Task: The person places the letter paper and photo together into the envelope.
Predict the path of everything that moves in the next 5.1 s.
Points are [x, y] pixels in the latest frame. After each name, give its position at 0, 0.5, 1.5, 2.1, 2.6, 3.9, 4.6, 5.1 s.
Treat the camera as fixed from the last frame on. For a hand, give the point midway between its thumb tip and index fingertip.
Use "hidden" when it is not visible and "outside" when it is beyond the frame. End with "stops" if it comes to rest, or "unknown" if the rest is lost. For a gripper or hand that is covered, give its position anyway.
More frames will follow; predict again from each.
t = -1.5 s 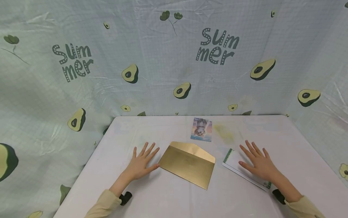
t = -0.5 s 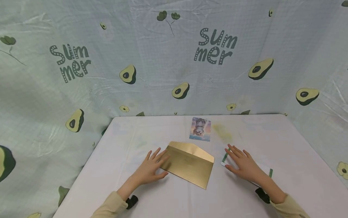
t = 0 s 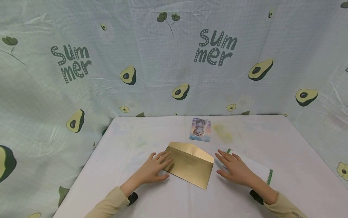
right hand: [214, 162] [204, 170] [193, 174] [193, 171] [190, 172] [189, 173] [191, 171] [194, 166]

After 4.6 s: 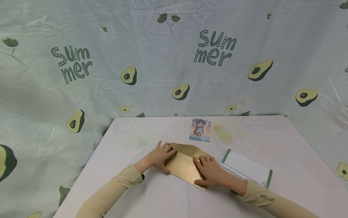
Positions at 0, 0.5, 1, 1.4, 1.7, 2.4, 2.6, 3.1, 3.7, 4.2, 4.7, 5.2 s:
right hand: [191, 171] [194, 166] [198, 156] [201, 149] [204, 142] [209, 131] [210, 128] [207, 126] [205, 124] [204, 123] [203, 125] [203, 126]

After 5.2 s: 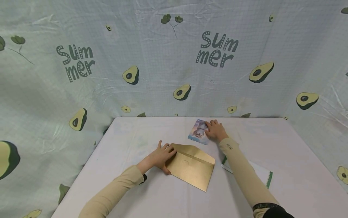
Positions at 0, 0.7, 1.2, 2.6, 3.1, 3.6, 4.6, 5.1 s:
cat photo: [200, 131] [200, 130] [200, 129] [206, 128] [207, 131] [208, 135] [207, 140] [204, 148]
right hand: [204, 126] [205, 124] [207, 125] [217, 125] [218, 130] [219, 131] [221, 136] [217, 141]

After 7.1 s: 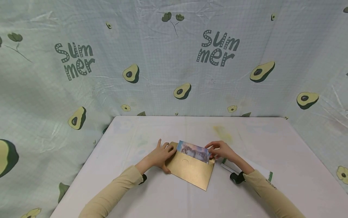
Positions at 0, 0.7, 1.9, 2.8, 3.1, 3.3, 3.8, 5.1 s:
cat photo: [194, 154] [194, 155] [196, 157] [198, 159] [198, 159] [200, 159] stops
right hand: [204, 150] [202, 155] [201, 161] [200, 161] [201, 161] [202, 159] [210, 158] [250, 167]

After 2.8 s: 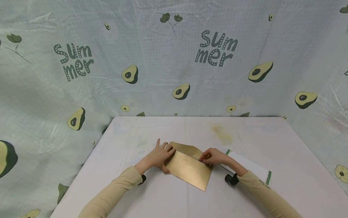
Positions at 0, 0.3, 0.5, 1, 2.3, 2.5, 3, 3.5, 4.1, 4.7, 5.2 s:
right hand: [199, 161] [200, 161] [201, 159] [209, 158] [249, 167] [253, 167] [258, 171] [258, 172] [259, 171] [264, 169] [270, 167]

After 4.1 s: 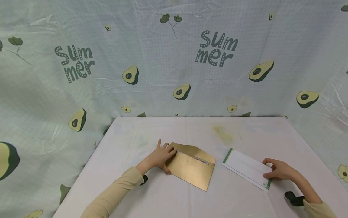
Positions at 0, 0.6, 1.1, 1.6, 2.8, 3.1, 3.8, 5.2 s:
folded white letter paper with green borders: [249, 169] [249, 168] [249, 165] [248, 165] [239, 155] [235, 154] [229, 153] [212, 152]
right hand: [260, 171] [266, 169] [272, 167] [271, 167] [258, 154] [254, 151] [246, 146] [225, 143]

